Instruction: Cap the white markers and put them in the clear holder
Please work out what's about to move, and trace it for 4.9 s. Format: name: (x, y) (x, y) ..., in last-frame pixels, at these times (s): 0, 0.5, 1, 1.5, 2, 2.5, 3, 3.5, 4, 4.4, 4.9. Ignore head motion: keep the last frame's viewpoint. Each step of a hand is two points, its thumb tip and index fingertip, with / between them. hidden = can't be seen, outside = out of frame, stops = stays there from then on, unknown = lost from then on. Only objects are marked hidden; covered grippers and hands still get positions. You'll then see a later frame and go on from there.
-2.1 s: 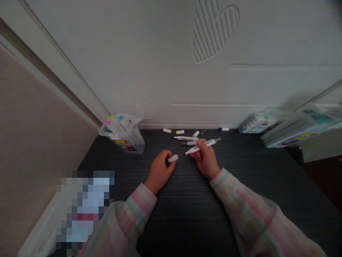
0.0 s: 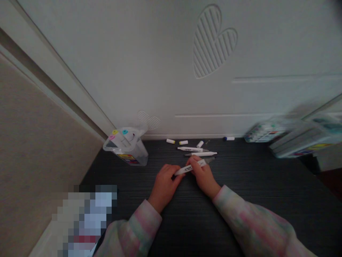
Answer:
white marker with grey nib collar: (193, 166) (187, 164) (188, 165) (185, 170) (185, 172) (187, 170) (185, 170) (192, 159) (180, 154) (174, 154) (175, 154)
white marker cap with blue end: (178, 173) (173, 171) (174, 171) (168, 174) (170, 177) (170, 176) (170, 176) (184, 166) (180, 173) (177, 170) (173, 172)
left hand: (183, 175)/(184, 173) (165, 159)/(174, 162) (167, 157)/(177, 157) (158, 155)/(174, 161) (162, 156)/(177, 161) (163, 156)/(178, 162) (165, 157)/(179, 162) (186, 167)/(184, 166) (182, 163)/(181, 160) (175, 160)/(174, 159) (178, 164)/(173, 159)
right hand: (188, 157)/(188, 166) (180, 154)/(176, 160) (184, 153)/(178, 155) (181, 159)/(179, 163) (179, 158)/(181, 173) (182, 162)/(181, 174) (182, 157)/(179, 170) (187, 150)/(183, 149) (190, 147)/(183, 151) (184, 148)/(181, 150) (199, 143)/(199, 141)

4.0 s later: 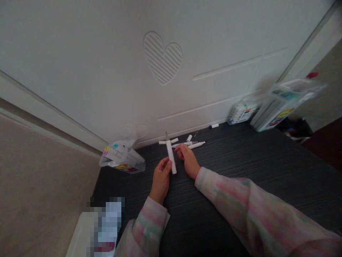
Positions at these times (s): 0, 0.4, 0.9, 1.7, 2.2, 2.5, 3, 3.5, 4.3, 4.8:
white marker cap with blue end: (174, 169) (170, 167) (167, 170) (159, 168) (157, 164) (153, 162) (153, 159) stops
white marker cap with blue end: (189, 138) (189, 138) (189, 138) (194, 127) (201, 149) (197, 151) (197, 151) (196, 154) stops
left hand: (173, 161)/(173, 158) (166, 159)/(166, 159) (169, 162)/(165, 159) (164, 162)/(163, 160) (163, 161)/(161, 161) (158, 157)/(157, 159) (156, 158)/(157, 156) (161, 158)/(161, 156) stops
right hand: (177, 145)/(174, 149) (173, 146)/(172, 149) (188, 138)/(188, 136) (193, 128)/(193, 128) (202, 146)/(199, 150) (199, 147)/(198, 150) (198, 152)/(198, 150) (195, 159)/(197, 155) (195, 158)/(196, 154) (193, 160)/(193, 156)

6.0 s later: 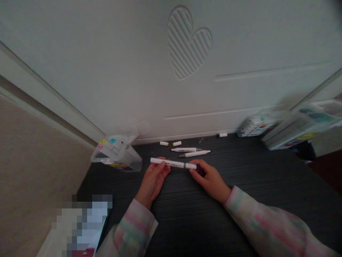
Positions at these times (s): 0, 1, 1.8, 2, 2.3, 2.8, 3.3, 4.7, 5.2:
white marker with grey nib collar: (172, 163) (145, 125) (161, 111) (199, 131) (189, 145) (185, 160) (186, 163) (180, 164) (200, 152)
white marker cap with blue end: (155, 161) (93, 116) (161, 72) (227, 99) (232, 125) (226, 150) (225, 158) (212, 164) (232, 157)
white marker cap with blue end: (191, 166) (186, 130) hidden hidden hidden (144, 168) (147, 168) (129, 164) (123, 152)
left hand: (165, 162)/(163, 159) (122, 117)/(121, 118) (164, 128)/(176, 129) (183, 149)/(194, 150) (163, 144)/(178, 148) (99, 123)/(151, 139) (93, 122)/(139, 134) (108, 126)/(130, 137) (105, 126)/(120, 149)
right hand: (190, 170)/(188, 166) (191, 141)/(172, 115) (191, 136)/(187, 137) (232, 109)/(242, 78) (214, 132)/(209, 131) (198, 161)/(196, 160) (195, 167)/(193, 163) (189, 170)/(187, 162) (204, 165)/(201, 151)

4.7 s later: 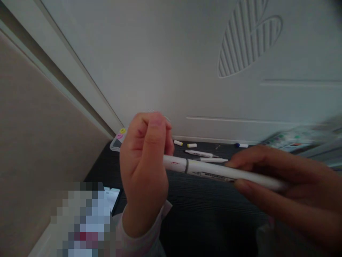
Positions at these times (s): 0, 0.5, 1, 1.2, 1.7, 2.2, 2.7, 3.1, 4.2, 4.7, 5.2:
white marker with grey nib collar: (220, 173) (246, 164) (261, 171) (269, 177) (256, 179) (249, 175) (239, 169) (238, 171) (246, 197) (236, 194) (205, 197)
white marker cap with blue end: (274, 185) (304, 181) (327, 191) outside (330, 202) (321, 199) (300, 189) (302, 185) hidden (292, 213) (289, 225)
white marker cap with blue end: (175, 164) (164, 148) (152, 146) (147, 145) (154, 145) (161, 147) (183, 153) (188, 159) (192, 194) (192, 181) (181, 185)
left hand: (158, 116)/(176, 133) (148, 115)/(162, 144) (141, 112)/(151, 137) (147, 113)/(153, 138) (139, 112)/(153, 137) (145, 113)/(158, 141) (166, 118)/(180, 142) (171, 119)/(202, 145) (197, 132)/(194, 159) (201, 132)/(195, 152) (156, 121)/(163, 137)
right hand: (236, 184)/(230, 173) (251, 180)/(248, 163) (266, 193)/(272, 164) (269, 202)/(284, 173) (262, 204)/(263, 170) (261, 202)/(255, 172) (247, 183)/(238, 166) (255, 183)/(241, 172) unknown

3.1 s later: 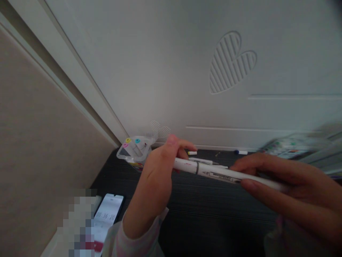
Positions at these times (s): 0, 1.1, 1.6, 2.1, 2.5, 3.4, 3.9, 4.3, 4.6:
white marker with grey nib collar: (227, 176) (229, 196) (225, 196) (203, 201) (261, 180) hidden hidden hidden (227, 186)
white marker cap with blue end: (275, 186) (275, 196) (267, 209) (267, 221) (268, 229) hidden hidden hidden (208, 196)
white marker cap with blue end: (185, 166) (187, 195) (188, 185) (180, 189) (260, 133) hidden hidden hidden (249, 177)
clear plastic marker holder: (135, 152) (135, 152) (135, 152) (135, 152) (135, 152) (168, 183) (178, 193) (189, 202) (188, 203)
white marker with pink cap: (126, 146) (126, 146) (126, 146) (126, 146) (126, 146) (156, 158) (178, 184) (202, 212) (198, 212)
white marker with teal cap: (137, 141) (137, 141) (137, 141) (137, 141) (137, 141) (161, 160) (185, 182) (211, 206) (210, 206)
left hand: (169, 132)/(197, 153) (191, 142)/(189, 165) (196, 142)/(191, 160) (158, 134)/(163, 147) (129, 163)/(90, 159) (178, 203)/(163, 179) unknown

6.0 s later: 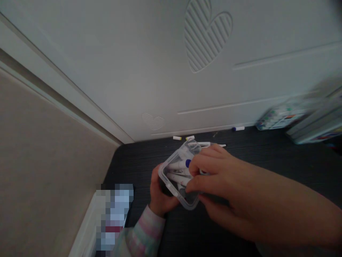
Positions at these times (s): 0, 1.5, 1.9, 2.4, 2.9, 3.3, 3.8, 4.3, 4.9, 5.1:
white marker with grey nib collar: (179, 165) hidden hidden (179, 161) (176, 158) (154, 148) (143, 143) (138, 146) stops
white marker cap with blue end: (187, 163) hidden hidden (187, 156) (183, 154) (153, 142) (141, 140) (135, 145) stops
clear plastic marker holder: (181, 178) (182, 169) (184, 172) (179, 171) (177, 168) (153, 157) (146, 153) (144, 149) stops
white marker with pink cap: hidden (190, 160) (190, 162) (191, 179) (189, 181) (158, 158) (144, 150) (129, 150) stops
white marker with teal cap: hidden hidden hidden hidden (199, 166) (165, 145) (151, 141) (148, 138) (147, 141) (146, 140)
left hand: (185, 190)/(165, 166) (182, 186)/(168, 163) (183, 188)/(168, 163) (183, 187)/(165, 164) (180, 184)/(161, 165) (168, 170)/(144, 162) (165, 162)/(141, 160) (163, 155)/(139, 154) (161, 153)/(134, 153) (158, 159)/(128, 162)
right hand: (201, 197)/(200, 205) (195, 164)/(188, 163) (194, 166)/(188, 166) (195, 185)/(192, 185) (200, 173)/(191, 171) (205, 153)/(193, 147) (204, 150)/(193, 145) (204, 149)/(193, 143) (208, 146)/(197, 142) (215, 138)/(205, 136)

